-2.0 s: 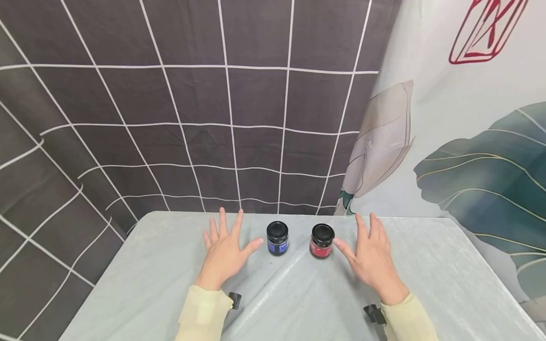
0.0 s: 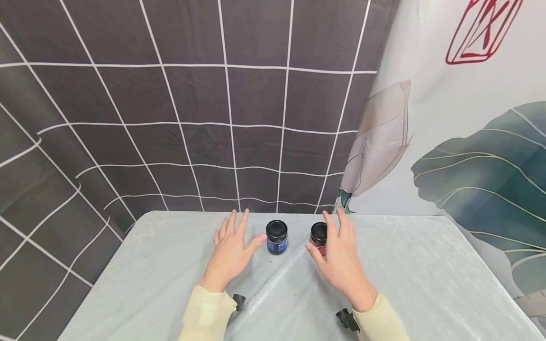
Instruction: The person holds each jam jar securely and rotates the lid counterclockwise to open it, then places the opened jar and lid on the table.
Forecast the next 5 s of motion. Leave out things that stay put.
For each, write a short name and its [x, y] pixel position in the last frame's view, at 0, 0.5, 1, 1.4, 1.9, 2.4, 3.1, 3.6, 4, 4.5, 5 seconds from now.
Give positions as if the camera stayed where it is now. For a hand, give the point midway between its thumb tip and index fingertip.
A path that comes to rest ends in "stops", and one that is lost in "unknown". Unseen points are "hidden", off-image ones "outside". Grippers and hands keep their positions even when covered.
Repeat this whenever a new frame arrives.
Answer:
right hand: [320, 229] [311, 230] [303, 233] unknown

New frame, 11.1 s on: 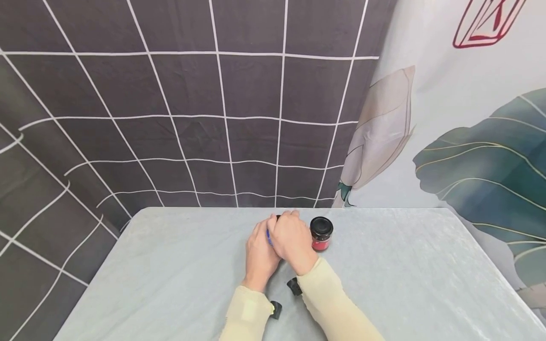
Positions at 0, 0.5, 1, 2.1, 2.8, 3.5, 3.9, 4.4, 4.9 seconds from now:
right hand: [282, 222] [279, 223] [277, 222] [277, 221] [276, 220] [272, 218] stops

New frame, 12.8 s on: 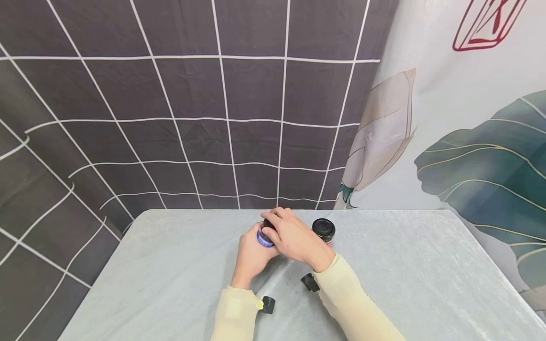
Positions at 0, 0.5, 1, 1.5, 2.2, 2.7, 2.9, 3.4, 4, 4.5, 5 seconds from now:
left hand: [281, 237] [280, 236] [279, 235] [278, 234] [278, 233] [278, 233] [278, 233] [276, 232] [274, 233] [272, 234] [270, 233]

